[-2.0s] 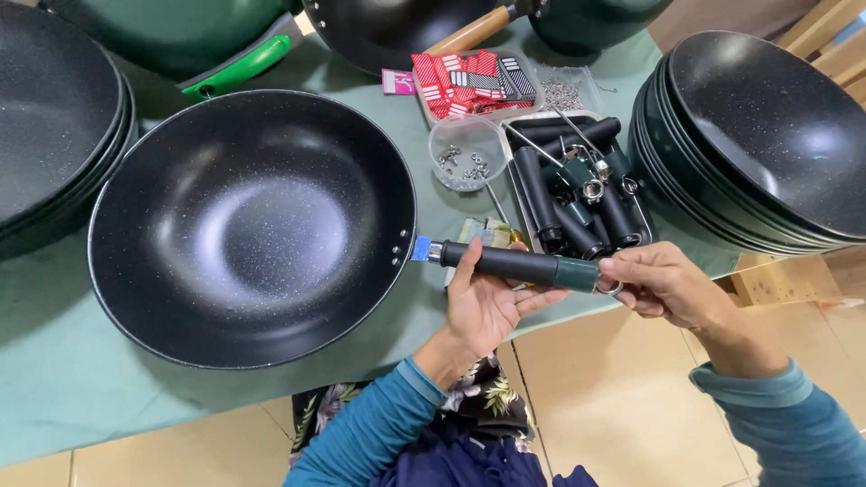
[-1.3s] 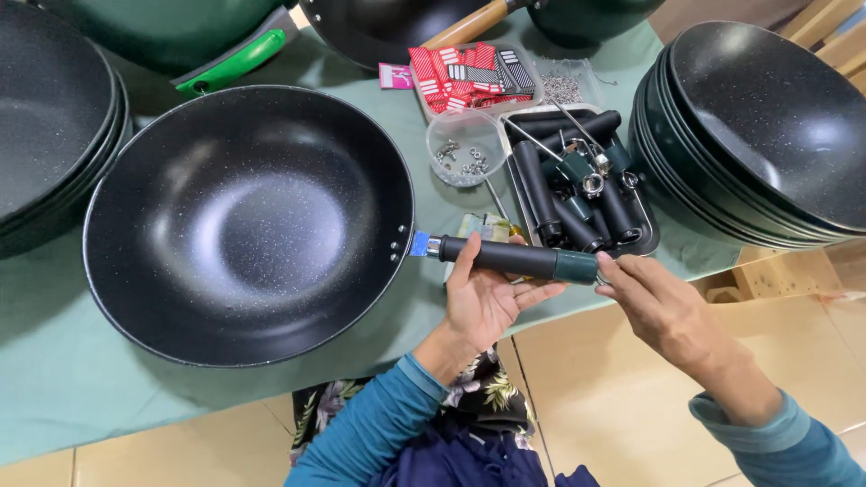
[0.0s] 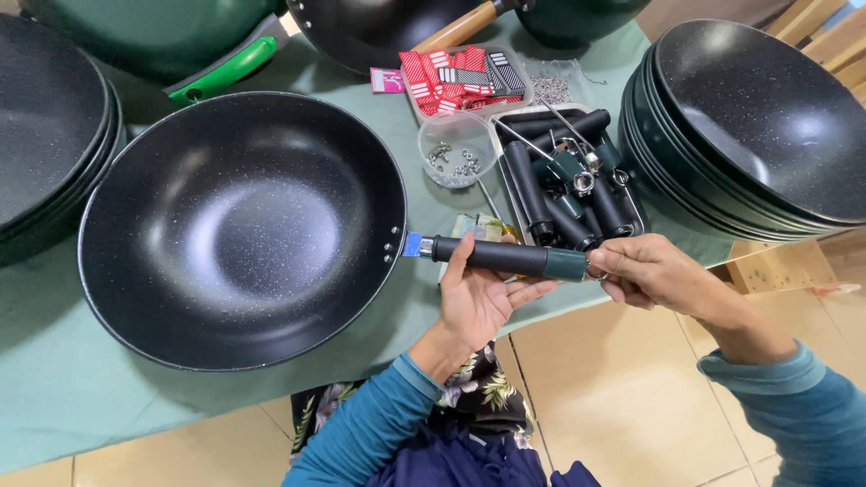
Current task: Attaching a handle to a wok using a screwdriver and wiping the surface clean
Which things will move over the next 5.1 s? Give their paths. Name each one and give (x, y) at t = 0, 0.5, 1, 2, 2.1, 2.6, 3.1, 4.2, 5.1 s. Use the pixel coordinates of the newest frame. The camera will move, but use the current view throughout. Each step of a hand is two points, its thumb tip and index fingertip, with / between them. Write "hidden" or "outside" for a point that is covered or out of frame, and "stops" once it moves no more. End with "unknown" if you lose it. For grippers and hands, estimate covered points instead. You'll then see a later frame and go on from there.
black speckled wok with black and green handle: (242, 231) (242, 230) (246, 233) (260, 223) stops
black and white striped tag: hidden hidden hidden hidden hidden hidden (509, 75) (517, 73) (458, 278)
small metal tag chain: hidden hidden hidden hidden hidden hidden hidden (571, 36) (513, 266)
left hand: (470, 234)/(517, 243) (471, 232)/(516, 242) (515, 277)/(547, 290) (444, 97)/(444, 97) (439, 89)/(440, 86) (459, 91)/(465, 78) (501, 85)/(501, 93) (510, 76)/(513, 70) (459, 265)/(473, 252)
right hand: (592, 256)/(610, 289) (591, 255)/(602, 287) (588, 253)/(606, 268) (492, 89)/(493, 89) (486, 85)/(485, 81) (478, 88)/(477, 75) (558, 101)/(563, 99) (575, 39)/(578, 50) (520, 274)/(517, 270)

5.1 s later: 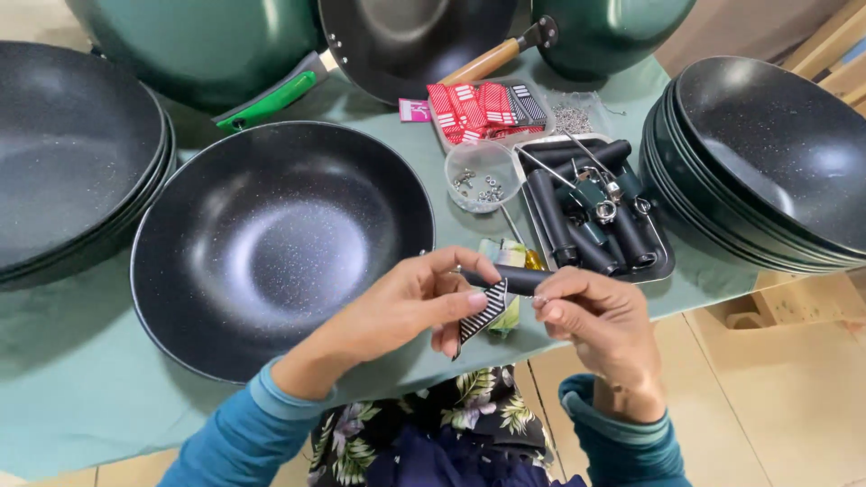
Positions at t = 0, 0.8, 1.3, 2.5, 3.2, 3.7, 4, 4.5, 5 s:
black and white striped tag: (480, 313) (486, 354) (487, 352) (578, 341) (610, 331) hidden hidden hidden hidden
small metal tag chain: (537, 300) (490, 341) (493, 346) (589, 340) (624, 296) (615, 310) stops
left hand: (482, 300)/(496, 285) (482, 346)/(491, 331) (482, 353)/(485, 336) (569, 341)/(566, 342) (597, 331)/(602, 329) (611, 329)/(615, 327) stops
right hand: (545, 309)/(541, 304) (493, 358)/(498, 346) (499, 351)/(498, 340) (591, 347)/(590, 338) (632, 299)/(652, 278) (637, 300)/(638, 264) (629, 314)/(658, 271) (614, 301)/(669, 285) (631, 317)/(640, 296)

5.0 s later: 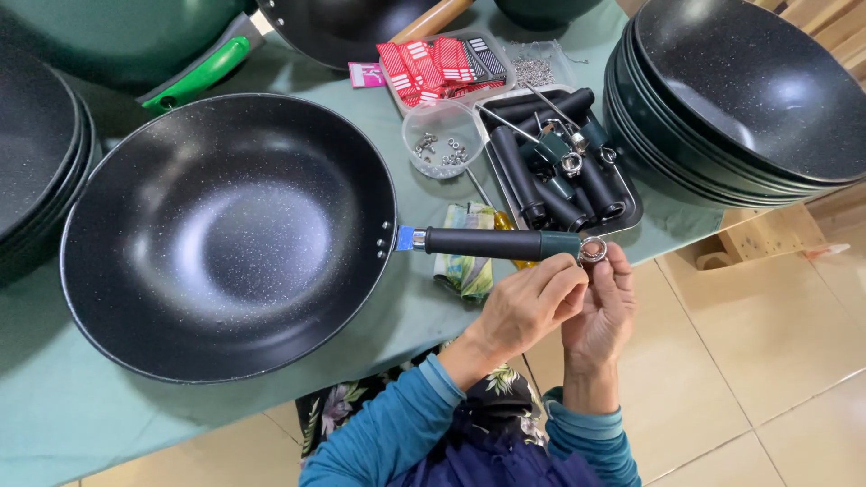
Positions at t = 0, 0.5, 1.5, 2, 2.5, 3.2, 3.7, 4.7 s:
small metal tag chain: (586, 262) (583, 261) (582, 260) (583, 259) (585, 263) (584, 259) (583, 255) (598, 242)
left hand: (580, 279)/(584, 276) (581, 280)/(582, 277) (579, 278)/(581, 275) (579, 278)/(584, 275) (579, 278)/(584, 276) (579, 277)/(584, 275) (576, 276)/(582, 274) (595, 265)/(603, 259)
right hand: (603, 267)/(611, 245) (609, 257)/(602, 244) (592, 265)/(588, 257) (586, 264)/(588, 256) (598, 267)/(589, 253) (589, 263)/(592, 248) (584, 256)/(594, 252) (601, 245)/(608, 242)

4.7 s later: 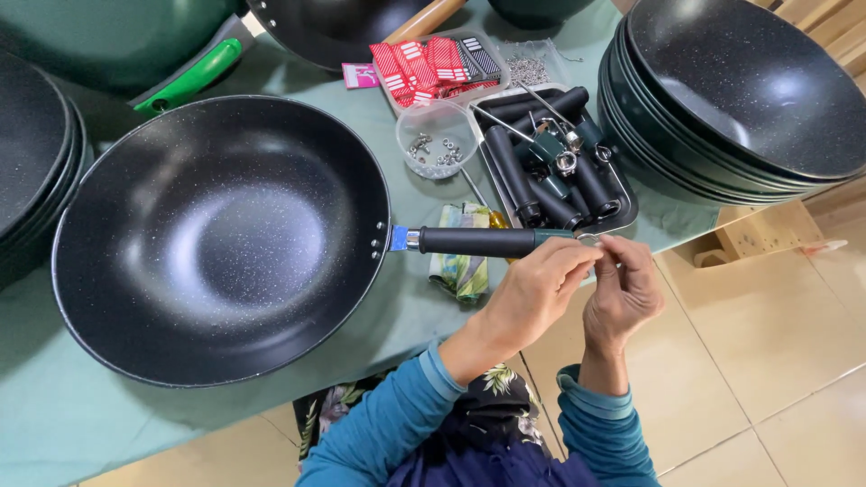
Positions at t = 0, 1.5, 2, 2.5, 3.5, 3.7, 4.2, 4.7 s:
small metal tag chain: (593, 238) (586, 253) stops
left hand: (589, 261)/(597, 254) (578, 256)/(593, 226) (577, 254)/(599, 230) (574, 254)/(583, 234) (569, 258)/(582, 232) (570, 258)/(582, 229) (569, 260)/(578, 227) (573, 255)/(585, 234)
right hand: (596, 241)/(603, 238) (583, 254)/(658, 240) (592, 257)/(660, 237) (586, 257)/(589, 248) stops

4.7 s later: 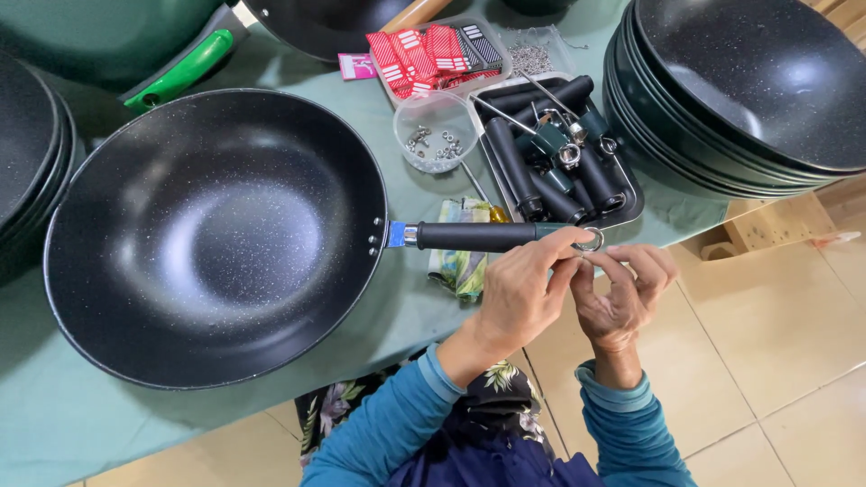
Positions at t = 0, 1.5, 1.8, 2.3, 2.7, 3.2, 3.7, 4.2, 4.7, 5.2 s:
small metal tag chain: (585, 253) (584, 251) (571, 265) stops
green patterned wiping cloth: (459, 250) (459, 250) (459, 250) (456, 246) (449, 273) (542, 250) (414, 229) (451, 232) (499, 232) (425, 269)
left hand: (575, 253)/(587, 232) (572, 252)/(600, 235) (533, 251)/(552, 239) (430, 267)/(436, 261) (419, 261)/(418, 244) (409, 252)/(414, 227) (408, 251)/(411, 229) (411, 252)/(415, 224) (410, 252)/(417, 224) (413, 251)/(413, 231)
right hand: (584, 253)/(590, 250) (582, 258)/(586, 253) (601, 266)/(603, 257) (443, 266)/(462, 231) (475, 273)/(458, 241) (589, 252)/(589, 228) (411, 252)/(405, 222) (440, 245)/(442, 214) (491, 242)/(494, 224) (404, 240)/(407, 231)

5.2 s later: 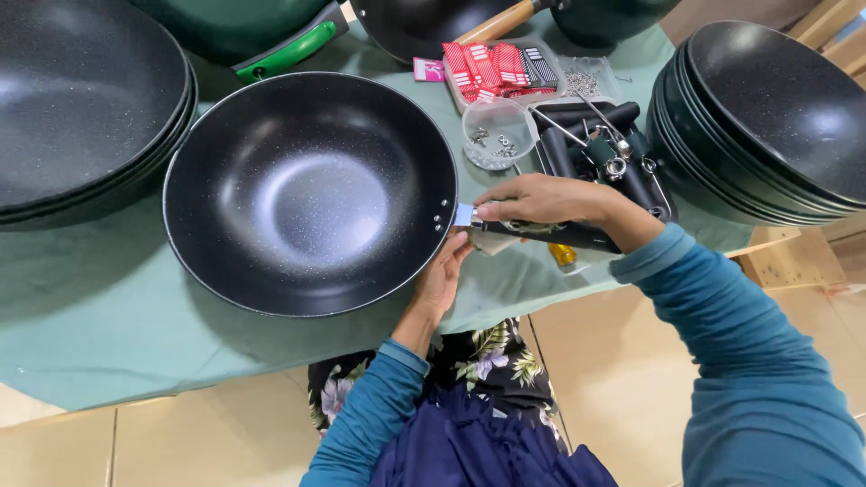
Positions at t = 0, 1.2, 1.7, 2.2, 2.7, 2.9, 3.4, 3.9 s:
green patterned wiping cloth: (497, 235) (540, 196) (538, 193) (482, 190) (425, 189) (389, 197) (351, 205) (399, 199)
left hand: (465, 233)/(468, 216) (468, 257)/(458, 243) (467, 256)/(462, 242) (469, 256)/(470, 239) (380, 252)/(396, 231) (357, 225)/(335, 192) (342, 208)/(351, 199) (419, 226)/(420, 197)
right hand: (474, 213)/(471, 210) (539, 247)/(527, 219) (545, 243)/(524, 218) (485, 230)/(468, 219) (459, 205)/(462, 174) (427, 196)/(443, 149) (419, 223)/(410, 189) (456, 237)/(454, 207)

